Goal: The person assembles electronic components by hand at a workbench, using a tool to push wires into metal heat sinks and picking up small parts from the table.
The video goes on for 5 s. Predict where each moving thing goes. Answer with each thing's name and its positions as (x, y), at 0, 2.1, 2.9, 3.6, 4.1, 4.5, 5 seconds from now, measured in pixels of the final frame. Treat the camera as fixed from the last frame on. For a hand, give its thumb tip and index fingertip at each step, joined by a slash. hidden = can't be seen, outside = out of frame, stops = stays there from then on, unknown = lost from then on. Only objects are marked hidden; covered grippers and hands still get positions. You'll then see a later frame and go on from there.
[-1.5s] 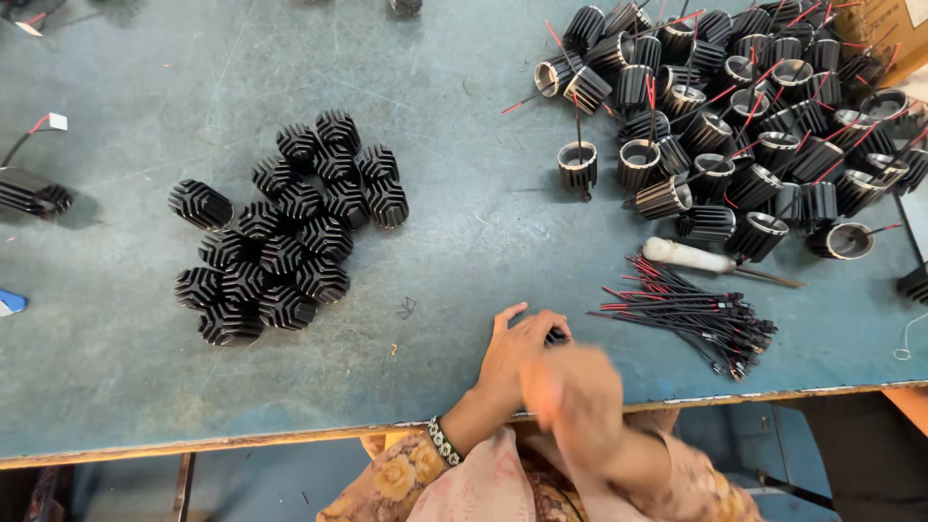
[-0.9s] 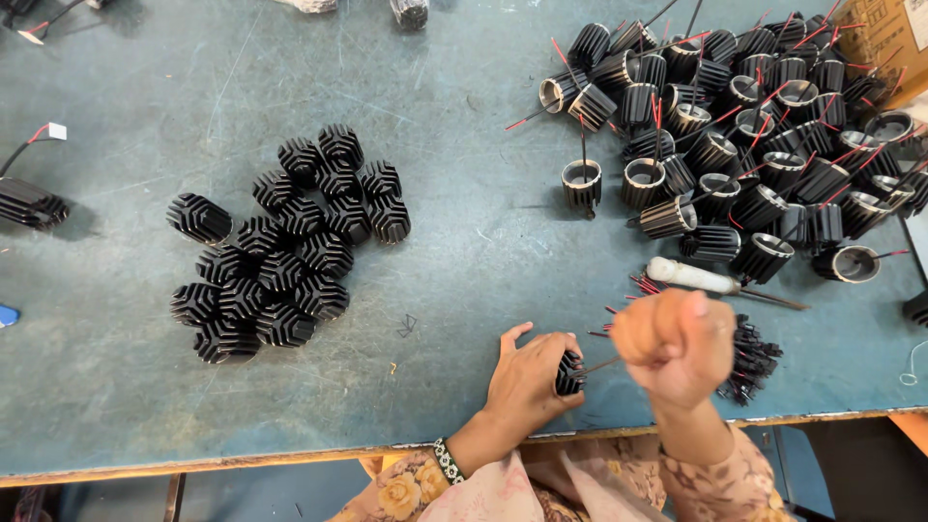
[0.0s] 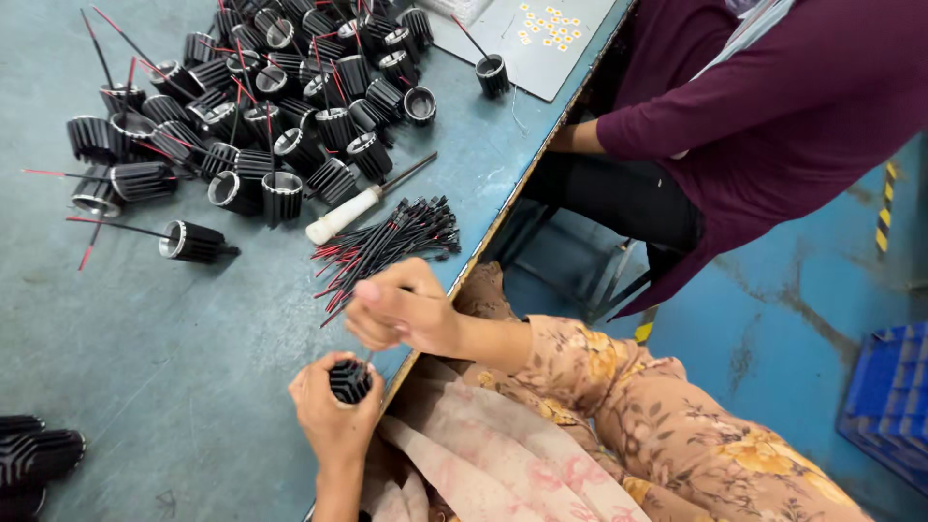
green-handled screwdriver: (371, 352) (251, 352) (348, 383) (259, 477) (168, 417) (143, 517) (155, 473)
black finned heat sink: (349, 381) (291, 416) (312, 393) (297, 398) (289, 399) (265, 411) (263, 413)
left hand: (370, 372)/(345, 359) (322, 389)/(301, 399) (337, 380)/(284, 377) (323, 379)/(280, 374) (305, 391)/(270, 383) (301, 389)/(245, 392) (291, 404)/(237, 409)
right hand: (365, 293)/(409, 327) (763, 89)/(831, 85) (304, 351)/(344, 378) (214, 452)/(282, 455) (108, 347)/(211, 351) (151, 484)/(216, 481) (165, 402)/(248, 402)

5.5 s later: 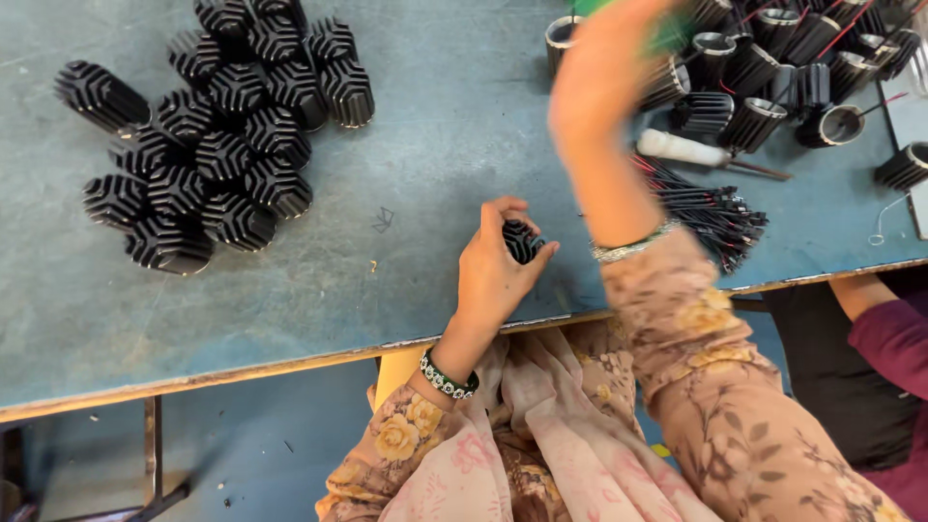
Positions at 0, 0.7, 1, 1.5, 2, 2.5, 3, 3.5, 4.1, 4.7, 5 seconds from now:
green-handled screwdriver: (638, 22) (481, 136) stops
black finned heat sink: (521, 242) (523, 256) (517, 266) (534, 270) (575, 285) (589, 296) (590, 300) (591, 306) (592, 311) (592, 316) (602, 322)
red and black wire: hidden hidden hidden (673, 261) (734, 280) (727, 300) (718, 289) (717, 309) (711, 314) (685, 315) (645, 323)
left hand: (553, 244)/(515, 205) (546, 261)/(522, 225) (537, 278)/(507, 239) (563, 290)/(537, 244) (602, 315)/(569, 267) (609, 332)/(587, 282) (612, 331)/(589, 282) (614, 335)/(591, 287) (611, 339)/(591, 291) (611, 345)/(593, 295) (622, 353)/(593, 293)
right hand: (500, 48)/(516, 4) (673, 187)/(680, 176) (679, 190)/(685, 188) (669, 245)/(672, 262) (710, 274)/(710, 284) (709, 290)/(704, 299) (683, 295)/(688, 300) (687, 311)/(687, 306) (675, 315)/(689, 317) (664, 322)/(674, 317) (644, 328)/(653, 325)

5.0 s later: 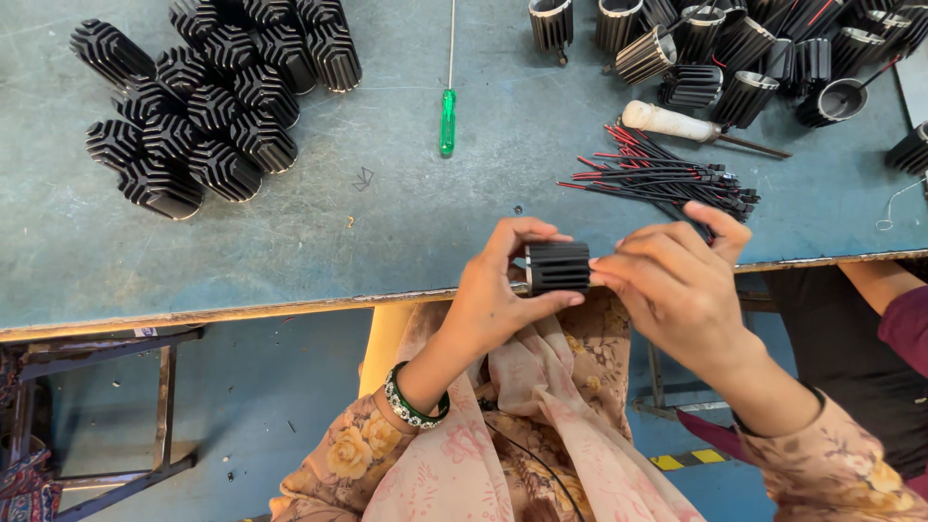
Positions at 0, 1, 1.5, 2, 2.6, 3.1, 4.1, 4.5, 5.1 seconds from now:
black finned heat sink: (557, 267) (565, 283) (566, 302) (533, 299) (543, 257) (562, 266) (585, 226) (628, 214) (658, 237)
red and black wire: (597, 267) (607, 278) (625, 311) (575, 292) (591, 244) (614, 250) (660, 221) (752, 198) (827, 153)
left hand: (575, 299)/(550, 237) (579, 319)/(561, 257) (575, 333)/(564, 277) (555, 326)/(539, 266) (558, 302)/(542, 240) (568, 311)/(556, 249) (542, 227)/(546, 217) (573, 206)/(570, 203) (613, 199)/(611, 181)
right hand: (598, 274)/(605, 268) (610, 291)/(622, 281) (601, 319)/(609, 304) (583, 295)/(586, 279) (595, 266)/(593, 263) (596, 288)/(599, 278) (569, 269)/(575, 211) (583, 261)/(604, 209) (598, 275)/(639, 218)

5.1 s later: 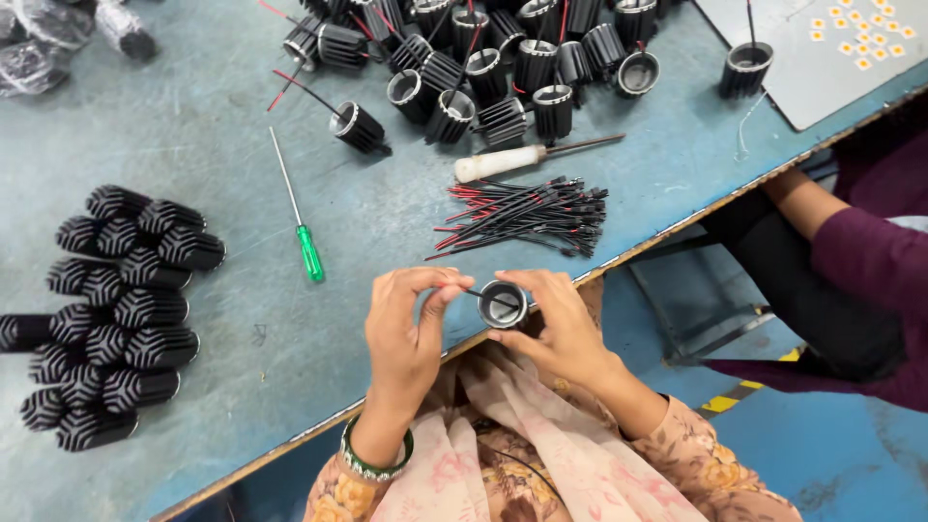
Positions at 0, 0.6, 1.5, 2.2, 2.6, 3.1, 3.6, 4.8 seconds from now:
green-handled screwdriver: (300, 218) (300, 218) (300, 218) (391, 250) (420, 292) (435, 303) (420, 323) (467, 336)
black finned heat sink: (502, 303) (703, 74) (649, 107) (649, 107) hidden hidden hidden hidden
red and black wire: (473, 293) (737, 25) (655, 110) hidden hidden hidden hidden hidden
black finned heat sink: (193, 248) (193, 248) (179, 265) (315, 308) (314, 327) (332, 344) (322, 353) (322, 363)
left hand: (452, 286)/(439, 274) (416, 357)/(405, 331) (219, 261)/(164, 253) (346, 323)/(310, 273) (344, 348)/(307, 289) (353, 357)/(302, 315) (349, 366)/(308, 329) (345, 379)/(314, 331)
right hand: (497, 332)/(507, 269) (675, 72)/(711, 47) (371, 279)/(333, 276) (419, 222)/(415, 213) (518, 239)/(470, 282) (531, 259)/(493, 295) (503, 329)/(504, 328) (509, 357)/(558, 344)

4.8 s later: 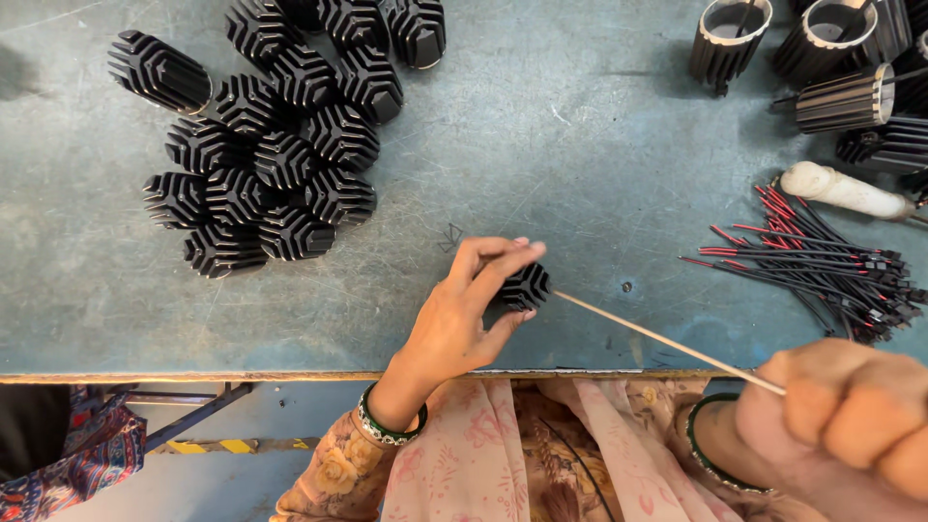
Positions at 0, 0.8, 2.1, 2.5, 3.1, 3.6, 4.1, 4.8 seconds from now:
green-handled screwdriver: (768, 386) (723, 350) (547, 320) (574, 364) (510, 398) (579, 330) (570, 331) (559, 333)
black finned heat sink: (521, 287) (526, 290) (523, 273) (535, 273) (534, 282) (549, 289) (535, 285) (544, 289)
left hand: (529, 314)/(534, 247) (544, 318)/(535, 257) (537, 305)/(535, 245) (576, 288)/(545, 221) (565, 286)/(538, 249) (572, 290)/(551, 258) (565, 310)/(541, 242) (561, 285)/(544, 259)
right hand: (886, 484)/(897, 469) (894, 444)/(865, 430) (706, 384)/(638, 387) (706, 375)/(658, 388) outside/(540, 503) (743, 269)/(700, 319) (585, 320)/(612, 360) (725, 289)/(670, 333)

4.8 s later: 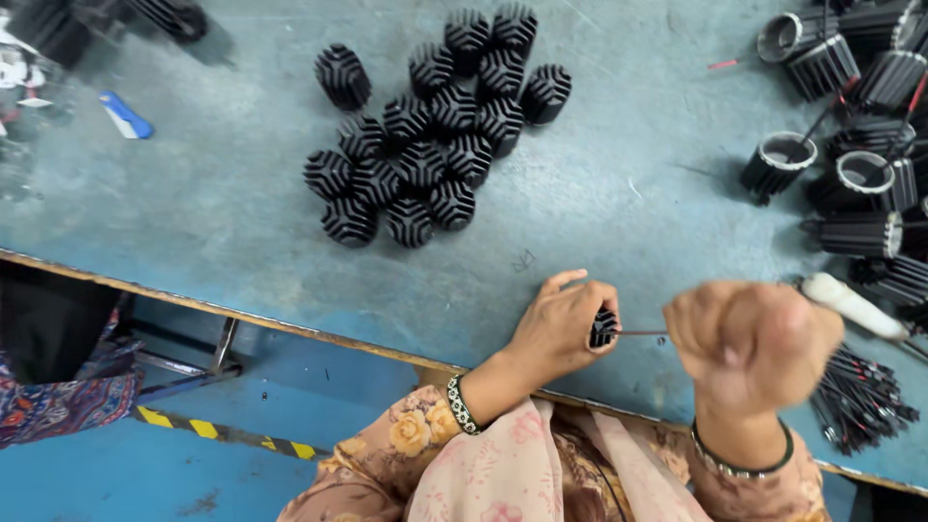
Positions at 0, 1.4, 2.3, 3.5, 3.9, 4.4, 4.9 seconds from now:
green-handled screwdriver: (660, 334) (652, 424) hidden (614, 475) (915, 471) (660, 292) (707, 179)
black finned heat sink: (600, 328) (594, 324) (594, 325) (589, 341) (595, 328) (622, 345) (650, 392)
left hand: (615, 329)/(609, 301) (615, 343)/(608, 308) (605, 344)/(612, 319) (608, 355)/(611, 324) (618, 337)/(613, 298) (638, 361)/(635, 310) (459, 386)/(373, 262)
right hand: (799, 320)/(734, 363) (615, 437)/(632, 435) (647, 439)/(641, 433) (572, 499)/(609, 467) outside outside/(908, 314) (816, 205)/(808, 201)

